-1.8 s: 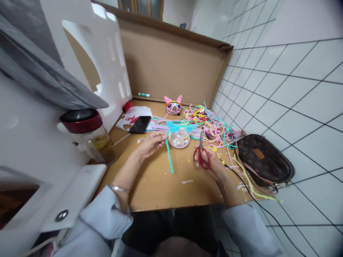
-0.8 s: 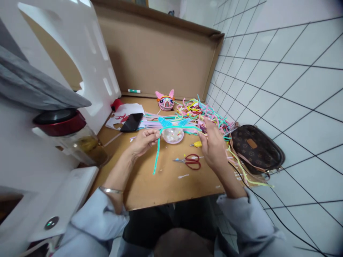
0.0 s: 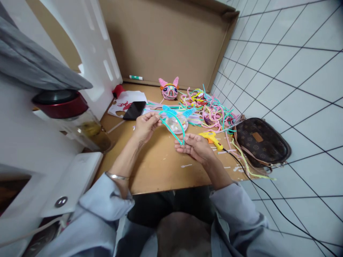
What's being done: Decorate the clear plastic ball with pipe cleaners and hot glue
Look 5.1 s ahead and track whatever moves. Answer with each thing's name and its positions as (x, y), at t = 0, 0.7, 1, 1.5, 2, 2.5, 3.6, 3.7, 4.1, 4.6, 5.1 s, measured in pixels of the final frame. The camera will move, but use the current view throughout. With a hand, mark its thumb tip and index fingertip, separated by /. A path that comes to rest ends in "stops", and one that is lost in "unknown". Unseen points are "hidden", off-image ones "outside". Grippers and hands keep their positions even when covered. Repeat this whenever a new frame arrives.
red-handled scissors: (191, 152) (191, 152) (191, 152) (187, 152) (196, 158) (182, 143) (178, 141) (177, 140) (175, 158) stops
teal pipe cleaner: (175, 119) (170, 118) (173, 116) (171, 120) (171, 117) (174, 124) (173, 133) (171, 133) (168, 127) (169, 120) (157, 122)
short teal pipe cleaner piece: hidden hidden hidden hidden hidden hidden (164, 146) (172, 147) (156, 158) stops
left hand: (164, 116)/(158, 118) (163, 115)/(158, 118) (161, 112)/(157, 116) (160, 115)/(155, 117) (166, 121)/(162, 118) (171, 129)/(163, 123) (176, 138)/(177, 135) (176, 137)/(176, 134) (165, 120)/(166, 118) (161, 114)/(158, 114) (145, 104)/(147, 112)
right hand: (180, 137)/(181, 138) (178, 139)/(181, 141) (187, 133)/(188, 137) (193, 154)/(188, 152) (193, 164)/(187, 151) (172, 145)/(174, 137) (166, 142)/(166, 143) (165, 142)/(165, 141) (178, 164)/(171, 154) (187, 135)/(184, 132) (172, 130)/(164, 138)

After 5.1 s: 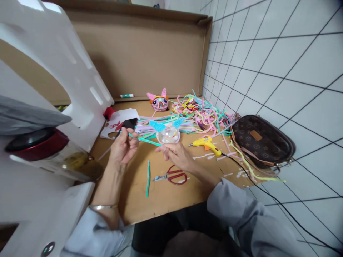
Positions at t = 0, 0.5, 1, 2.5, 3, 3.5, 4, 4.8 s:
yellow hot glue gun: (206, 145) (206, 145) (206, 145) (205, 127) (196, 124) (189, 128) stops
teal pipe cleaner: (145, 140) (154, 154) (167, 149) hidden (165, 139) stops
left hand: (130, 124)/(133, 132) (139, 138)/(144, 135) (168, 148)/(166, 154) (175, 136)/(175, 137) (163, 138)/(164, 139) stops
right hand: (160, 147)/(154, 155) (160, 155)/(166, 161) (168, 150)/(171, 156) (201, 132)/(208, 128) (196, 128)/(199, 124) (190, 134)/(193, 129) stops

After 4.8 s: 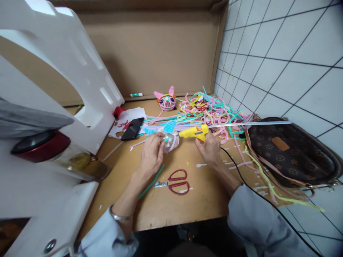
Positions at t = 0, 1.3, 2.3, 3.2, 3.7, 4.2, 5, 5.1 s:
yellow hot glue gun: (195, 133) (195, 133) (199, 153) (218, 157) stops
right hand: (198, 139)/(200, 135) (200, 139)/(200, 135) (196, 143)/(191, 143) (182, 139)/(180, 141) (180, 140)/(180, 141) (183, 138)/(180, 138) (181, 139)/(175, 137) (180, 139)/(175, 136)

